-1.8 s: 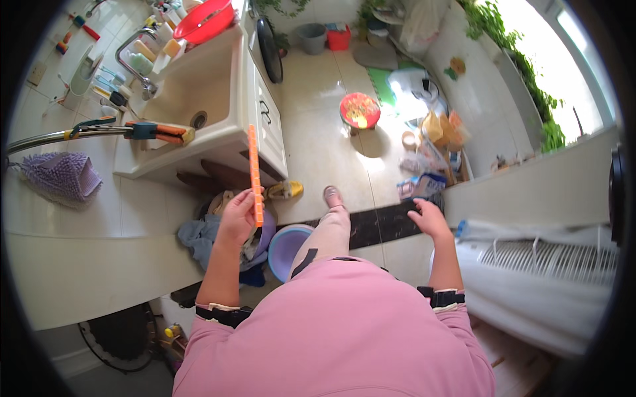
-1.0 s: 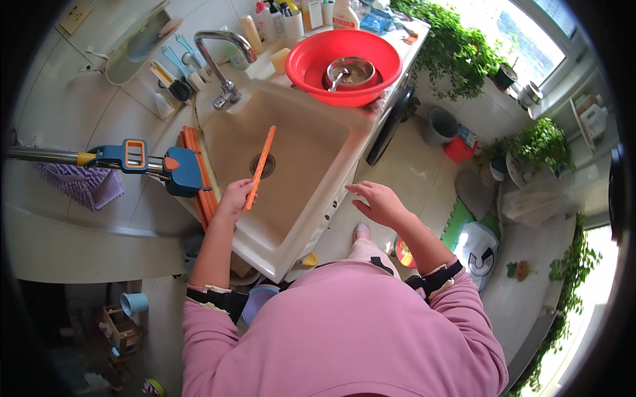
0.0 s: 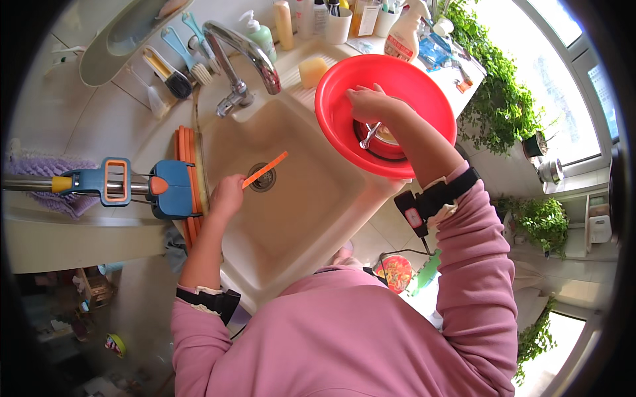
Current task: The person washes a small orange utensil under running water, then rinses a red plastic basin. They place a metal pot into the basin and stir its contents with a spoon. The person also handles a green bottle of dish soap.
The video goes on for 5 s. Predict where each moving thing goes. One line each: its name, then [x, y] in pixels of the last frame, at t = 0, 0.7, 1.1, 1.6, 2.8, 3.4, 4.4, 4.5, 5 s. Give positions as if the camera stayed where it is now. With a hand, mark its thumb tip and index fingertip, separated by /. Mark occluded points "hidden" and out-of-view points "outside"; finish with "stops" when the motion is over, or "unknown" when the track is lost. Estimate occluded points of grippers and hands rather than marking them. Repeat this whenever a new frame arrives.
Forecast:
long orange plastic clip: [262, 172] [261, 171] [260, 185] [402, 212] [224, 143] [260, 152] [252, 156] stops
chrome swivel faucet: [236, 58] [236, 58] [236, 58] [236, 58] [222, 64] [214, 83] stops
left hand: [241, 179]/[243, 179] [238, 182]/[242, 181] [235, 203]/[239, 199] [365, 223]/[372, 223] [207, 134]/[226, 106] [238, 153]/[242, 147] [237, 157]/[239, 155] stops
right hand: [357, 111]/[349, 98] [359, 96]/[343, 80] [359, 105]/[347, 84] [505, 133]/[504, 119] [269, 108]/[261, 77] [291, 150]/[279, 131] [268, 157]/[267, 151] stops

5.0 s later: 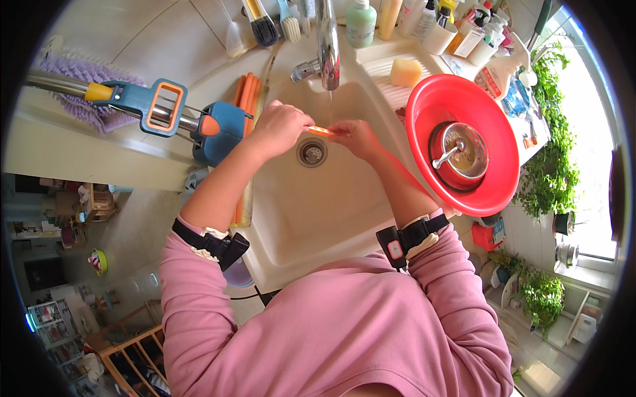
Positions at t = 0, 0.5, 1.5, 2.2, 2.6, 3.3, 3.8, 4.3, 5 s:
left hand: [306, 127]/[307, 125] [302, 125]/[305, 122] [303, 118]/[311, 115] [305, 115]/[314, 113] [301, 114]/[312, 110] [298, 114]/[308, 109] [300, 115]/[308, 111] [307, 119]/[314, 116] [299, 113]/[279, 87]
right hand: [331, 140]/[331, 131] [329, 133]/[324, 132] [332, 133]/[324, 129] [334, 130]/[325, 127] [331, 129]/[324, 126] [332, 124]/[325, 122] [334, 126]/[326, 124] [333, 137]/[337, 135] [345, 158]/[335, 148]

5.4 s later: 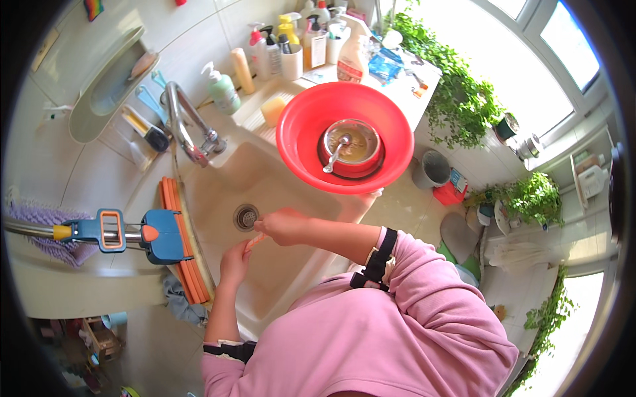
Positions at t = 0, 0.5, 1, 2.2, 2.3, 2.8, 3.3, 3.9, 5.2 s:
long orange plastic clip: [255, 241] [243, 255] [412, 63] [396, 103] stops
red plastic basin: [345, 137] [345, 137] [345, 137] [345, 137] [345, 137] [345, 137] [345, 137] [346, 143] [256, 240]
steel bowl with spoon: [351, 146] [351, 146] [351, 146] [343, 150] [341, 150] [343, 152] [341, 153] [337, 122] [264, 205]
left hand: [250, 253]/[249, 239] [214, 262]/[202, 241] [208, 268]/[213, 250] [314, 145]/[309, 145] [316, 147]/[308, 147] [315, 151]/[311, 149] [315, 147]/[311, 145] [299, 165]/[301, 175] [262, 279]/[259, 276]
right hand: [271, 233]/[266, 232] [280, 244]/[277, 241] [442, 92]/[439, 87] [362, 124]/[359, 122] [354, 133]/[358, 130] [345, 135]/[353, 132] [348, 130]/[345, 126] [350, 97]/[349, 99] [278, 176]/[279, 174]

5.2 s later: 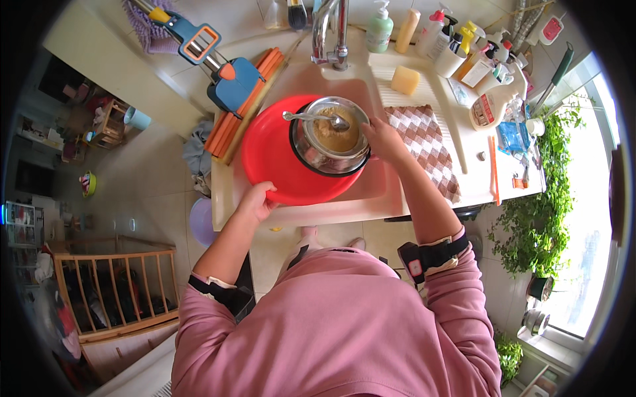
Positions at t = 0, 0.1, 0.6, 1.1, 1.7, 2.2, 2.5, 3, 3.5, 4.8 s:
red plastic basin: [300, 151] [301, 151] [312, 152] [304, 143] [302, 142] [314, 147] [320, 150] [323, 154] [326, 165] [158, 215]
steel bowl with spoon: [332, 134] [332, 134] [359, 139] [361, 150] [431, 135] [465, 166] [459, 169] [473, 160] [479, 158] [480, 160]
left hand: [274, 183]/[274, 179] [274, 185]/[273, 182] [280, 184]/[280, 180] [272, 178]/[272, 175] [266, 177]/[266, 172] [276, 182]/[278, 176] [283, 185]/[283, 179] [289, 193]/[289, 187] [291, 211]/[293, 200] [150, 250]/[152, 243]
right hand: [364, 123]/[365, 125] [366, 126]/[367, 127] [391, 141]/[396, 138] [390, 148]/[398, 146] [461, 144]/[465, 146] [485, 176]/[483, 179] [481, 178]/[478, 183] [492, 169]/[492, 174] [496, 163]/[494, 173] [206, 173]/[209, 170]

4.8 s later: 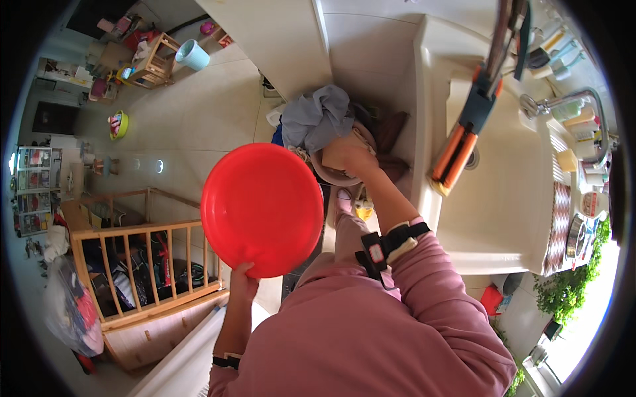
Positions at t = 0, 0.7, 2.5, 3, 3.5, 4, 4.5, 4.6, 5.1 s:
red plastic basin: [262, 209] [276, 175] [228, 166] [318, 171] [417, 191] [476, 172] [511, 201] [514, 200] [523, 192]
green bottle with yellow handle: hidden [374, 112] [431, 239] [544, 274] [503, 217] [510, 211] stops
left hand: [252, 263]/[248, 246] [261, 206]/[258, 196] [183, 205]/[188, 193] [251, 237]/[256, 214] [335, 248]/[341, 219] [408, 227]/[407, 201] [463, 250]/[458, 225] [468, 250]/[461, 224] [485, 239]/[476, 214]
right hand: [345, 162]/[344, 157] [380, 115]/[383, 116] unknown

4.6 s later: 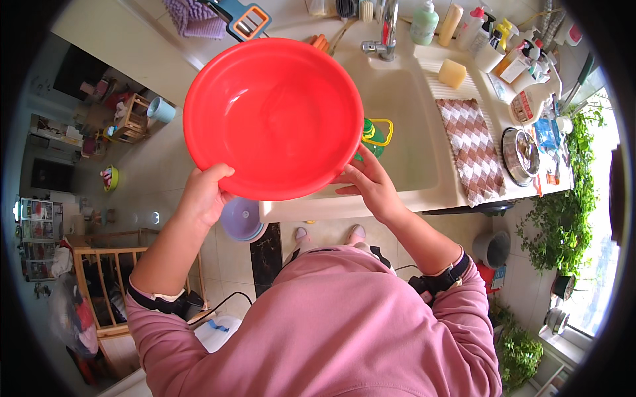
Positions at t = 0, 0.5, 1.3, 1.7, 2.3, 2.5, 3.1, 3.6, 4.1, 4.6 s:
red plastic basin: [273, 119] [276, 108] [282, 108] [284, 110] [286, 103] [286, 103] [287, 97] [279, 93] [290, 87] [290, 84]
left hand: [228, 166]/[232, 155] [226, 152]/[228, 141] [224, 147]/[226, 135] [224, 147]/[227, 135] [220, 136]/[222, 124] [219, 135]/[221, 122] [216, 128]/[219, 117] [212, 124]/[215, 112] [211, 118]/[214, 108] [210, 112]/[215, 102]
right hand: [346, 162]/[349, 139] [343, 158]/[344, 134] [345, 179]/[347, 141] [343, 189]/[351, 142] [342, 186]/[346, 140] stops

